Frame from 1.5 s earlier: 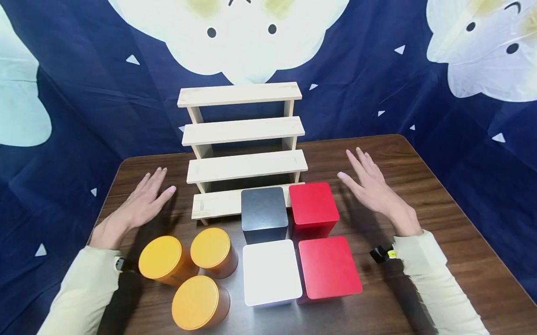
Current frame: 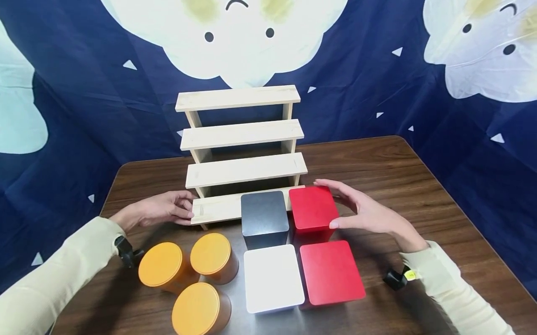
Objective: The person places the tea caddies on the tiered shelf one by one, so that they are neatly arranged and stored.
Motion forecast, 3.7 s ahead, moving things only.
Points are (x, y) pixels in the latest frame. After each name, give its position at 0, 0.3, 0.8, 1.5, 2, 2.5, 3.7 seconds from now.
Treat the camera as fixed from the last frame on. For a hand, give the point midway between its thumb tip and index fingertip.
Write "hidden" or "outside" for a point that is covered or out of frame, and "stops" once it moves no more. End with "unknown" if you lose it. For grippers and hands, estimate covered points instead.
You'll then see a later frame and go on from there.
red square tea caddy: (314, 217) (314, 217) (313, 217) (325, 211) (334, 192) (322, 144) (213, 64)
right hand: (318, 204) (317, 207) (317, 208) (331, 201) (345, 176) (335, 122) (217, 27)

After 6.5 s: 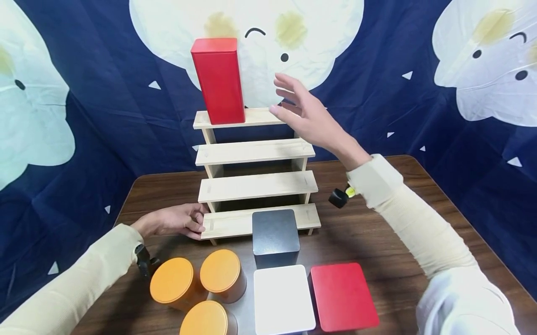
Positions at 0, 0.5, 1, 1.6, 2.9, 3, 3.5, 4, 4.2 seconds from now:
right hand: (267, 90) (286, 123) (297, 158) (309, 186) (328, 230) (330, 233) (335, 256) (344, 275) (348, 280)

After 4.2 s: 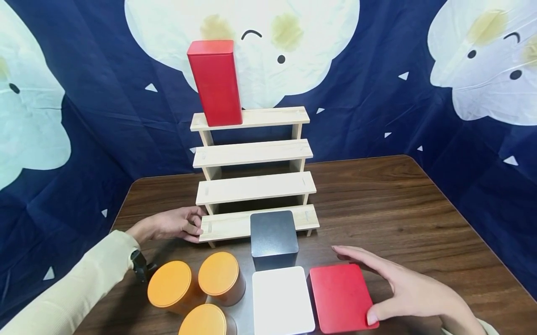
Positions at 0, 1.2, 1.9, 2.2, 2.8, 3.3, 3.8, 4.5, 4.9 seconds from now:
red square tea caddy: (341, 300) (341, 300) (343, 298) (345, 297) (348, 289) (349, 276) (349, 262) (346, 237) (344, 226)
right hand: (346, 281) (348, 294) (348, 291) (352, 288) (357, 279) (362, 265) (363, 252) (359, 225) (357, 213)

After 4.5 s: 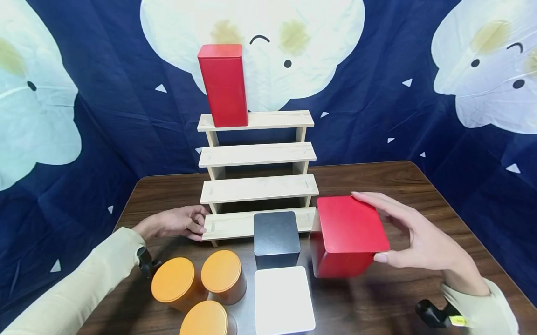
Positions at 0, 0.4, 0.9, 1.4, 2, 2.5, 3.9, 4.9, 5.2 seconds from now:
red square tea caddy: (347, 237) (346, 226) (341, 209) (337, 195) (328, 177) (318, 160) (288, 102) (281, 93) (280, 92)
right hand: (361, 226) (359, 214) (352, 196) (348, 180) (338, 161) (328, 137) (296, 74) (289, 61) (287, 58)

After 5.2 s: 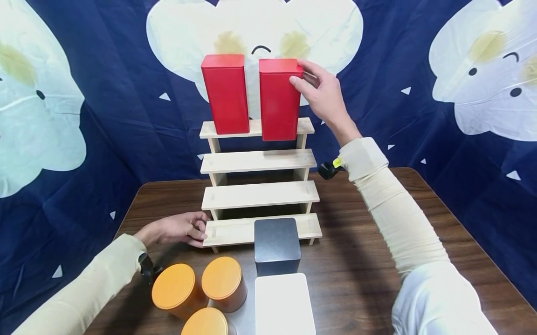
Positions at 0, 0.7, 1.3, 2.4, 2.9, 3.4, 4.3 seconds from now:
right hand: (288, 67) (284, 65) (283, 63) (285, 68) (294, 79) (298, 97) (287, 143)

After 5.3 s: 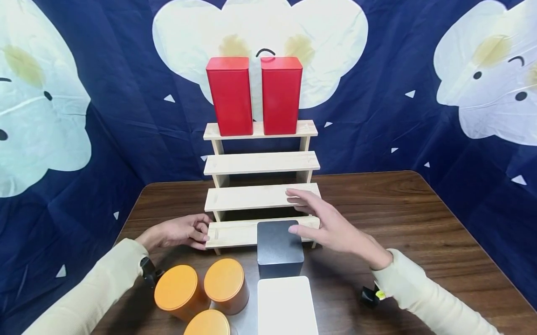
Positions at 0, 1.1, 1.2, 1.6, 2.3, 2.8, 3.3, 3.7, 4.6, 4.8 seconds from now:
black square tea caddy: (280, 249) (280, 249) (280, 249) (280, 249) (280, 250) (281, 248) (283, 245) (284, 241) (282, 234) (281, 231)
right hand: (283, 210) (285, 237) (285, 239) (284, 245) (283, 246) (284, 243) (288, 237) (289, 231) (288, 219) (287, 215)

